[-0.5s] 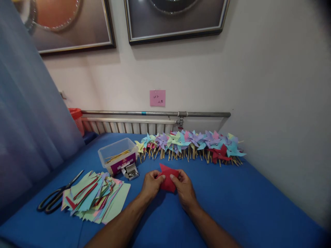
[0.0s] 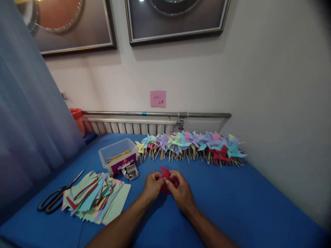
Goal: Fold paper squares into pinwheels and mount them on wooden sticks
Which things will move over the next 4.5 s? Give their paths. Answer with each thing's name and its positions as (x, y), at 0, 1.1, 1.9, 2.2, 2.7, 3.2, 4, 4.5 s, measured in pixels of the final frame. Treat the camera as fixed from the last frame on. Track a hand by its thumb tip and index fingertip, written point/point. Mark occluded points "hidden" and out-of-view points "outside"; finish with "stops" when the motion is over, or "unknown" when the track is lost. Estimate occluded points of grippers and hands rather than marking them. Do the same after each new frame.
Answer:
left hand: (168, 177)/(163, 182) (170, 178)/(164, 183) (171, 179)/(165, 183) (171, 180)/(166, 183) (170, 179)/(164, 182) (170, 182)/(164, 182) (162, 175)/(159, 174) (163, 175)/(159, 176)
right hand: (167, 179)/(169, 181) (169, 175)/(171, 175) (169, 177)/(172, 177) (168, 177)/(173, 178) (170, 176)/(169, 172) (168, 181)/(167, 174) (170, 179)/(164, 175) (170, 183)/(164, 181)

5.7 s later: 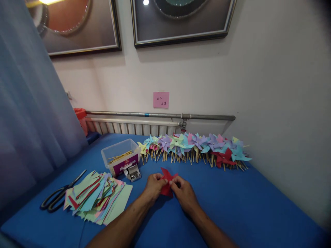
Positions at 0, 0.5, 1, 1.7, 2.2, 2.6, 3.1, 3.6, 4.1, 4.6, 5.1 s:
right hand: (170, 180)/(172, 186) (171, 180)/(172, 186) (171, 181)/(171, 187) (171, 180)/(170, 185) (173, 180)/(172, 185) (171, 180)/(172, 184) (171, 178)/(174, 182) (171, 178)/(174, 181) (171, 179)/(173, 170) stops

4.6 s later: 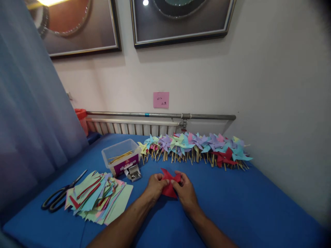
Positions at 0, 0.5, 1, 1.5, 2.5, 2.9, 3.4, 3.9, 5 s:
red paper pinwheel: (170, 184) (170, 184) (170, 186) (169, 185) (165, 177) (166, 178) (167, 178) (165, 177) (164, 177)
left hand: (172, 180)/(169, 180) (173, 181)/(167, 182) (172, 183)/(168, 182) (170, 181)/(168, 180) (168, 176)/(165, 177) (169, 177)/(164, 178) (170, 177)/(166, 178) (167, 175)/(163, 178) (166, 174)/(164, 176)
right hand: (172, 179)/(173, 171) (172, 179)/(173, 172) (171, 182)/(171, 174) (171, 180)/(172, 170) (169, 182)/(166, 184) (170, 181)/(171, 188) (169, 181)/(172, 188) (170, 180)/(170, 185) (170, 182)/(167, 183)

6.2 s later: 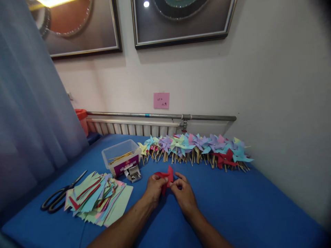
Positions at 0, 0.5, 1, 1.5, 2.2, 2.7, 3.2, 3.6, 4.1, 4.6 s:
left hand: (169, 178)/(167, 179) (171, 179)/(168, 181) (173, 182)/(171, 184) (173, 183)/(170, 184) (173, 183)/(167, 184) stops
right hand: (172, 183)/(172, 189) (170, 181)/(174, 188) (171, 179)/(170, 179) (170, 180)/(170, 183) (170, 179)/(169, 180) (170, 180)/(170, 181) stops

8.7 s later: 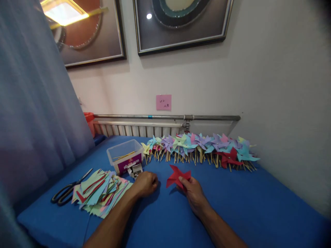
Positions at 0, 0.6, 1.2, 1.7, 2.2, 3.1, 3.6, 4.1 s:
left hand: (154, 182)/(155, 185) (156, 181)/(159, 183) (155, 186)/(158, 189) (154, 181)/(156, 184) (173, 175)/(176, 177) (171, 180)/(173, 183) stops

